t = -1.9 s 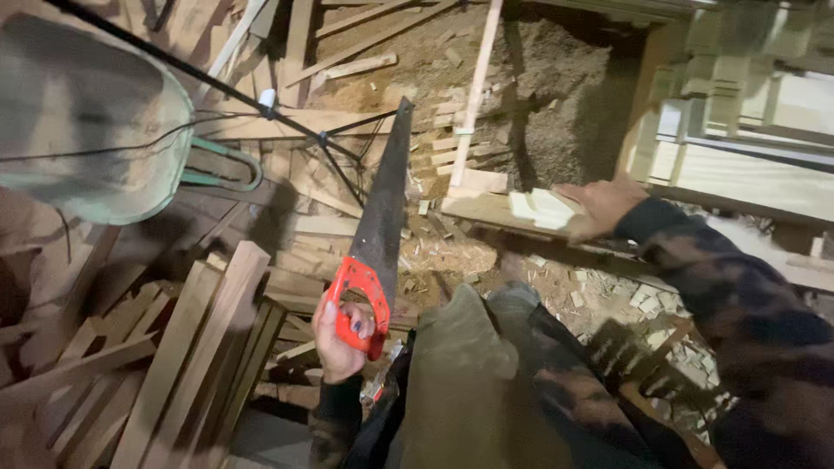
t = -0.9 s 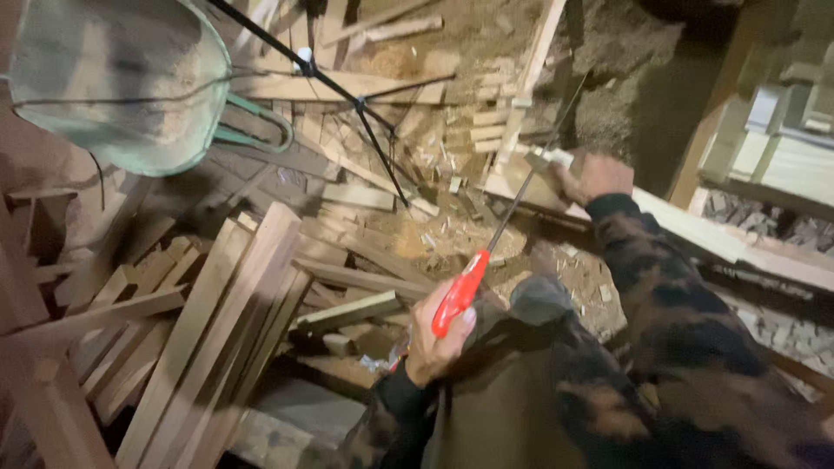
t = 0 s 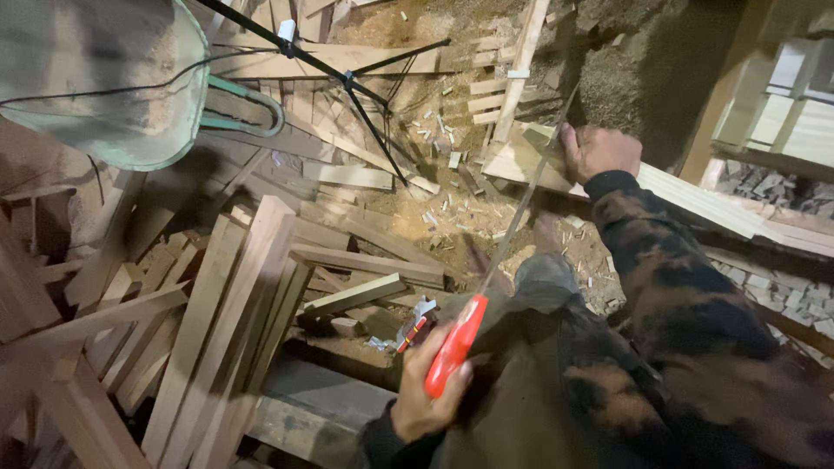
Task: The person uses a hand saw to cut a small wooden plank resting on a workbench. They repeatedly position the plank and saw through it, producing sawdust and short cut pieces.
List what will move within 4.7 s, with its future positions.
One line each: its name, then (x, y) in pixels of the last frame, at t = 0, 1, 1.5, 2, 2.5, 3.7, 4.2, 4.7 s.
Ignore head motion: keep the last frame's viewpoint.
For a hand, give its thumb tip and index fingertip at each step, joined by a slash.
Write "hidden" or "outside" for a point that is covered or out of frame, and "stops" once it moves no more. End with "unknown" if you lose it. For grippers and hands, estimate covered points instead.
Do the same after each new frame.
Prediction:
hand saw with red handle: (502, 254) (528, 198) (514, 229) (520, 213) (538, 152) (539, 163) (487, 256) (520, 179)
left hand: (467, 361)/(463, 317) (500, 292)/(504, 254) (481, 331)/(480, 281) (497, 305)/(497, 265) (515, 255)/(513, 224) (508, 260)/(505, 225) (447, 355)/(450, 310) (502, 288)/(494, 257)
right hand: (564, 129)/(579, 149) (568, 127)/(596, 150) (569, 132)/(589, 149) (572, 128)/(595, 149) (576, 131)/(591, 141) (585, 130)/(601, 143) (582, 131)/(597, 146) (578, 128)/(601, 143)

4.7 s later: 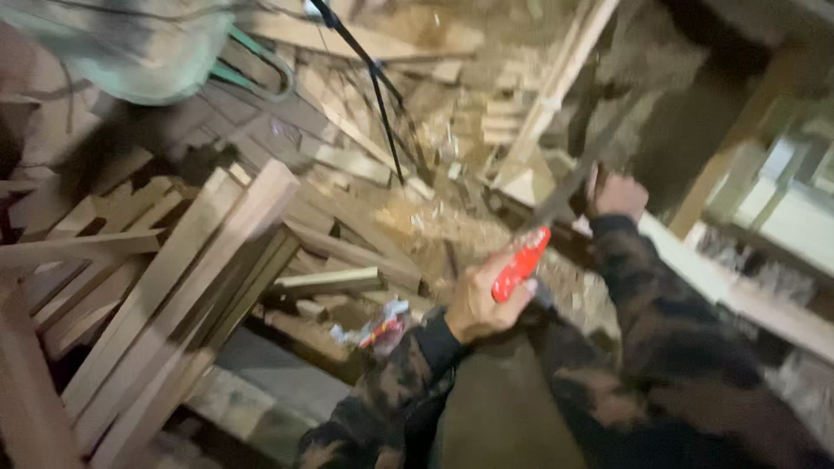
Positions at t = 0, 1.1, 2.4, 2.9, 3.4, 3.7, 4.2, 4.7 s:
hand saw with red handle: (563, 198) (559, 206) (659, 182) (510, 205) (515, 215) (537, 227) (513, 234) (519, 235)
pale wooden plank with notched ends: (644, 231) (640, 223) (654, 214) (647, 209) (633, 209) (640, 221) (661, 225) (659, 226)
left hand: (525, 291)/(520, 262) (502, 276)/(503, 256) (512, 296)/(514, 274) (467, 323)/(458, 316) (479, 310)/(472, 290) (486, 322)/(479, 305) (487, 313)/(467, 310) (486, 307)/(475, 307)
right hand: (591, 175)/(604, 193) (596, 166)/(609, 182) (592, 163)/(605, 156) (593, 143)/(613, 162) (587, 151)/(598, 143) (589, 158)/(620, 128) (583, 203)/(613, 177) (576, 196)/(609, 174)

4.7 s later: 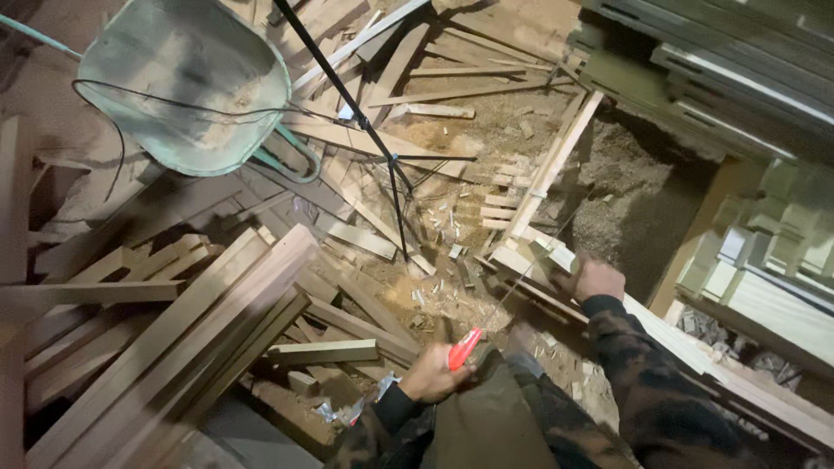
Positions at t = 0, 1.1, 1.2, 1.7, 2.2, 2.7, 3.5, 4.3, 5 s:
hand saw with red handle: (502, 304) (501, 314) (499, 313) (503, 307) (498, 311) (498, 309) (480, 305) (491, 305) (488, 305)
pale wooden plank with notched ends: (625, 306) (625, 307) (624, 308) (625, 314) (620, 315) (628, 318) (626, 320) (645, 315) (632, 316)
left hand: (472, 372)/(461, 373) (479, 377)/(460, 374) (478, 380)/(461, 377) (472, 383)/(457, 382) (470, 384)/(452, 382) (470, 381)/(458, 379) (405, 327)/(438, 331) (403, 327)/(425, 358) (411, 317)/(434, 334)

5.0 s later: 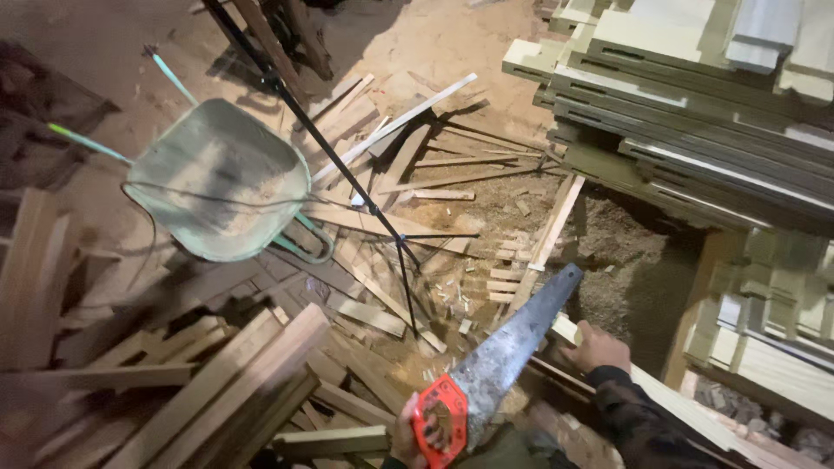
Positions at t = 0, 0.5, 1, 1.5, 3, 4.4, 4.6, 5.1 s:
hand saw with red handle: (489, 371) (489, 362) (485, 372) (469, 343) (473, 381) (480, 384) (474, 386) (508, 349)
left hand: (412, 385)/(435, 403) (410, 384)/(427, 411) (408, 391)/(423, 417) (388, 388)/(407, 416) (398, 407)/(414, 424) (405, 396)/(425, 414) (398, 406)/(425, 413) (439, 366)/(452, 388)

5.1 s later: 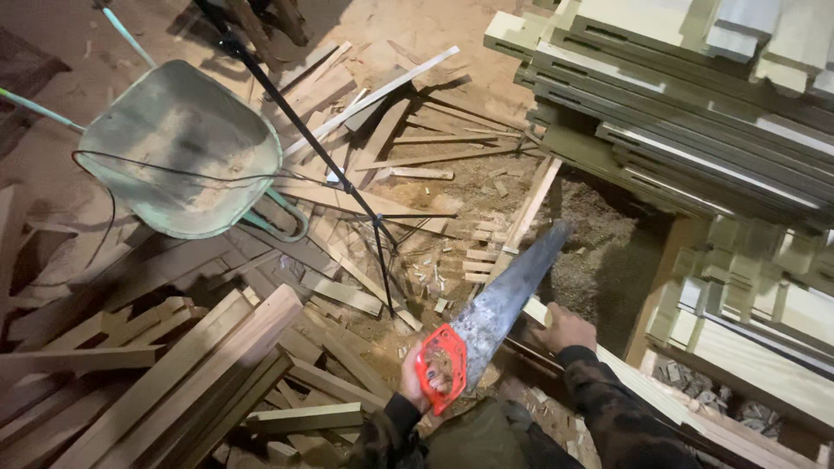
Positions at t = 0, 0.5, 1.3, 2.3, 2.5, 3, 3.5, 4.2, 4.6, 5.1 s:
hand saw with red handle: (485, 323) (454, 362) (431, 346) (416, 323) (418, 320) (415, 334) (421, 354) (438, 348) (440, 352) (442, 357)
pale wooden plank with notched ends: (603, 358) (601, 356) (586, 349) (666, 313) (615, 345) (588, 355) (583, 356) (598, 353) (603, 348) (604, 348)
left hand: (417, 340)/(429, 361) (372, 383)/(384, 404) (354, 387)/(385, 386) (340, 375)/(361, 380) (341, 372)/(362, 376) (339, 382)/(368, 377) (346, 394)/(368, 399) (363, 394)/(390, 387) (369, 392)/(385, 418) (374, 395)/(395, 403)
right hand: (533, 331)/(551, 316) (531, 329)/(552, 315) (527, 316)/(530, 301) (672, 318)/(673, 310) (666, 359)/(640, 347) (584, 368)/(588, 393) (531, 342)/(548, 300) (547, 341)/(558, 308) (550, 335)/(567, 316) (551, 335)/(569, 314)

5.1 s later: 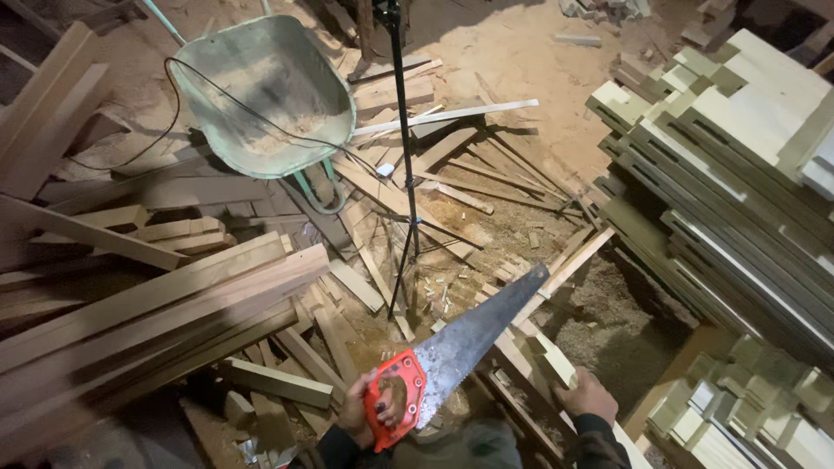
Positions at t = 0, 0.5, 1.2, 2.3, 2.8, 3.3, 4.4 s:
hand saw with red handle: (450, 357) (452, 359) (456, 357) (469, 341) (468, 344) (477, 347) (519, 371)
left hand: (373, 368)/(391, 383) (373, 371)/(383, 396) (377, 369)/(378, 406) (390, 355)/(415, 367) (393, 358)/(415, 363) (403, 363)/(416, 388) (481, 418)/(481, 392)
right hand: (551, 380)/(573, 367) (549, 382)/(571, 373) (550, 385)/(571, 373) (552, 382)/(572, 370) (554, 382)/(574, 369) (547, 371)/(568, 361) (558, 350)/(561, 374)

